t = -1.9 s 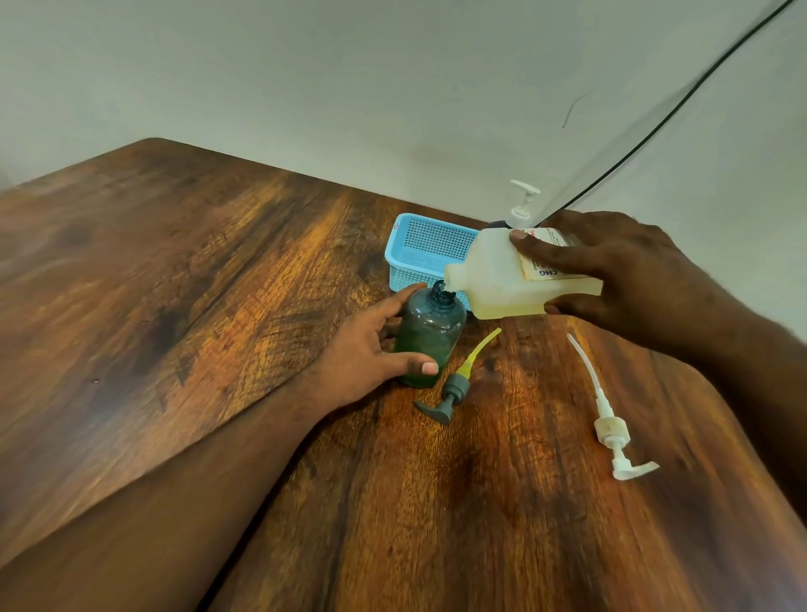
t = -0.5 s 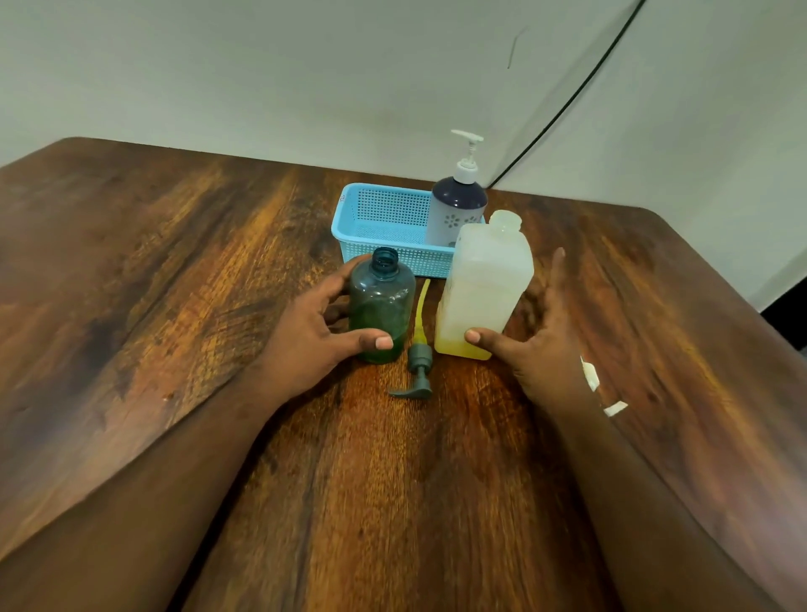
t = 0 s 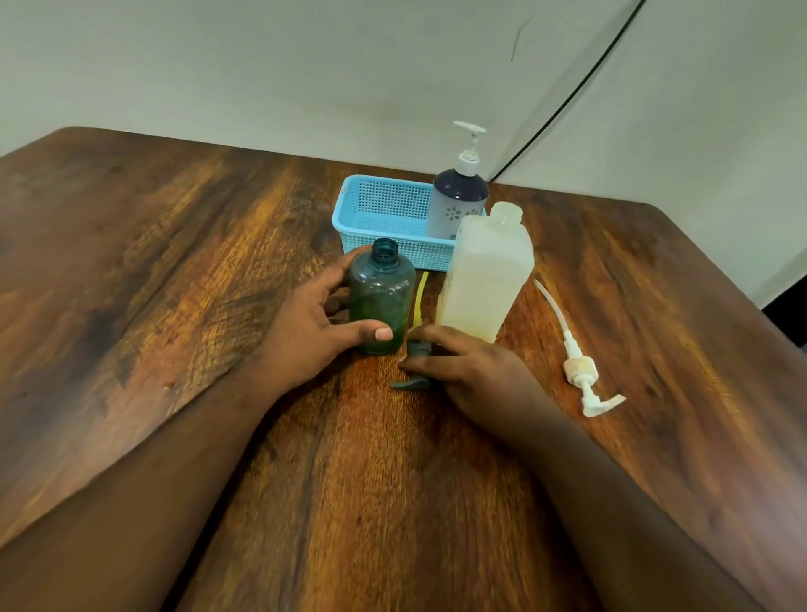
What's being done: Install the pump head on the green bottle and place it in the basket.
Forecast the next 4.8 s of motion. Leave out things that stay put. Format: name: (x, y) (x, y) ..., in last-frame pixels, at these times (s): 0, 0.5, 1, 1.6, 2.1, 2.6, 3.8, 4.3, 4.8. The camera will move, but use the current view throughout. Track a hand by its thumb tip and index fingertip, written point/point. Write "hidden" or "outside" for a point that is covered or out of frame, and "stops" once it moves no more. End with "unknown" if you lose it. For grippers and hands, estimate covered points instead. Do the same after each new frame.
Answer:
green bottle: (381, 299) (383, 299) (384, 299) (380, 300) (376, 305) (375, 307) (377, 308) (375, 311) (374, 316)
dark green pump head: (419, 351) (430, 312) (444, 287) (386, 226) (388, 239) (387, 242) (386, 243) (375, 246) (377, 251)
left hand: (392, 340)/(375, 250) (386, 337)/(372, 254) (386, 336)/(372, 252) (386, 338)/(371, 253) (386, 335)/(374, 252) (384, 332)/(369, 254) (384, 330)/(367, 260) (372, 341)/(363, 264) (366, 350)/(371, 271)
right hand: (433, 370)/(400, 354) (438, 331)/(432, 310) (456, 310)/(462, 267) (383, 214)/(381, 189) (366, 249)/(389, 215) (361, 257)/(387, 239) (357, 258)/(397, 243) (365, 263)/(375, 227) (361, 275)/(362, 237)

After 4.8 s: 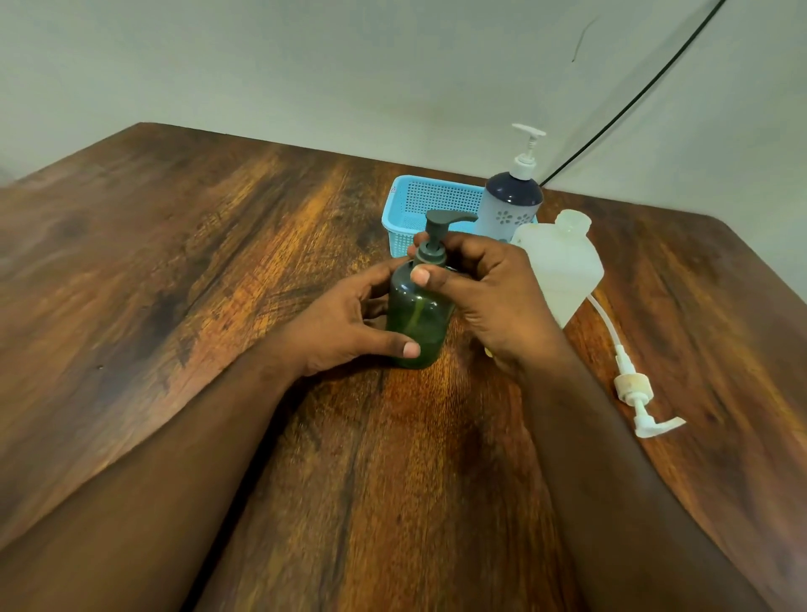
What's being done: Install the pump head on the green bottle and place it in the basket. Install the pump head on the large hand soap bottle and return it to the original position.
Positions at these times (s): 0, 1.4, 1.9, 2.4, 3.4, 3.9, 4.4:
large translucent soap bottle: (555, 278) (555, 278) (555, 278) (555, 278) (603, 297) (585, 281) (586, 291)
green bottle: (419, 315) (427, 141) (429, 201) stops
dark green pump head: (432, 250) (445, 38) (438, 142) (446, 150) stops
white pump head: (633, 389) hidden hidden hidden (658, 346) (696, 319) (806, 239)
left hand: (413, 348)/(422, 271) (369, 351)/(377, 274) unknown
right hand: (416, 273)/(418, 236) (416, 77)/(429, 48) (422, 162)/(434, 148) (388, 166)/(423, 138) (667, 380)/(644, 352) unknown

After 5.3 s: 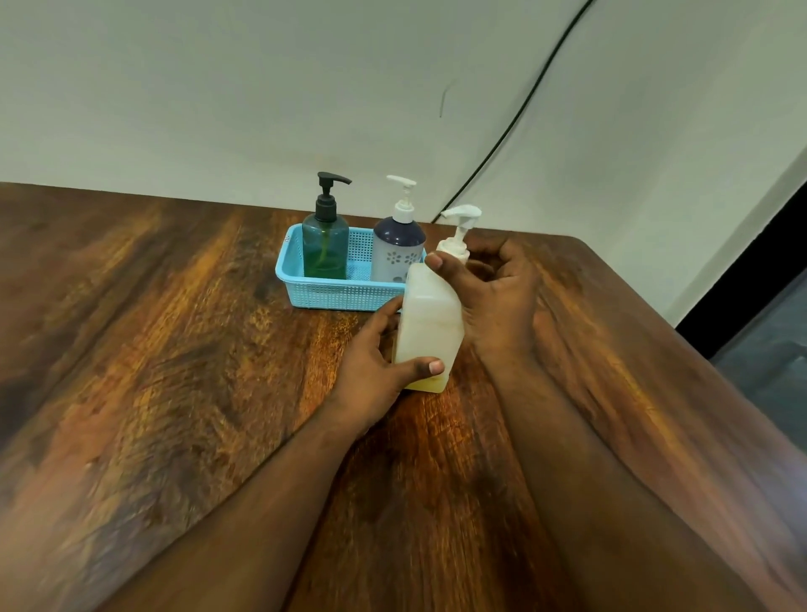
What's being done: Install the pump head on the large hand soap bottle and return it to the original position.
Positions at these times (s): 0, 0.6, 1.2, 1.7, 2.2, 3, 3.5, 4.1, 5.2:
large translucent soap bottle: (430, 327) (429, 322) (429, 325) (425, 325) (424, 328) (430, 327) (427, 325) (429, 328) (454, 323)
white pump head: (454, 249) (446, 252) (446, 255) (445, 255) (447, 258) (447, 254) (443, 254) (445, 258) (473, 253)
left hand: (441, 365)/(405, 296) (437, 369)/(413, 296) (434, 370)/(412, 297) (435, 366)/(411, 295) (440, 367)/(410, 291) (442, 363)/(406, 294) (446, 362)/(401, 305) (442, 369)/(404, 306) (396, 409)/(401, 333)
right hand: (430, 250)/(458, 235) (440, 256)/(450, 240) (426, 273)/(467, 240) (425, 266)/(483, 228) (412, 262)/(449, 237) (430, 267)/(453, 240) (431, 265)/(436, 248) (434, 265)/(441, 244) (438, 364)/(482, 306)

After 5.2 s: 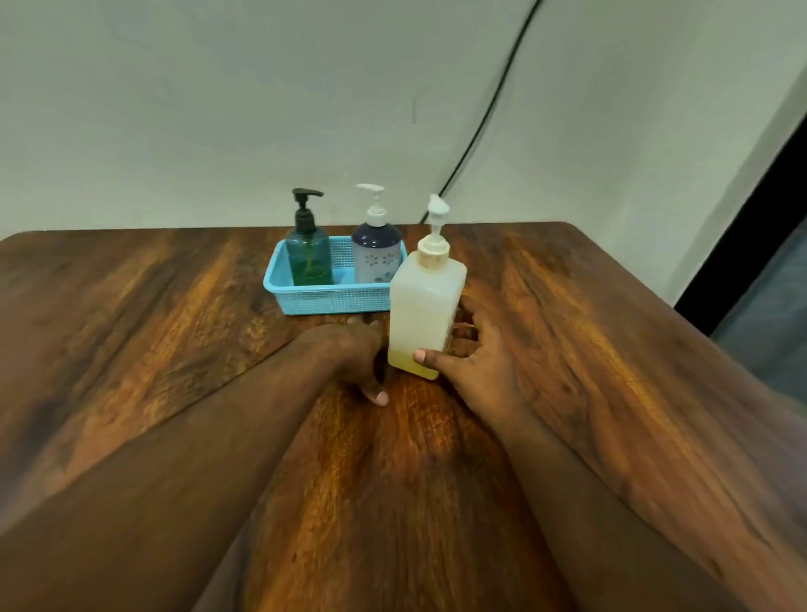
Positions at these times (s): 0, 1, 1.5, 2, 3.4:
large translucent soap bottle: (424, 314) (577, 225) (566, 209) stops
white pump head: (434, 247) (595, 178) (580, 165) stops
left hand: (382, 400)/(386, 330) (504, 289)/(514, 249) (510, 280)/(506, 246) (439, 350)/(420, 344) (329, 309)/(329, 296)
right hand: (413, 354)/(453, 297) (555, 240)/(596, 224) (544, 233)/(599, 215) (451, 319)/(452, 305) (352, 303)/(362, 299)

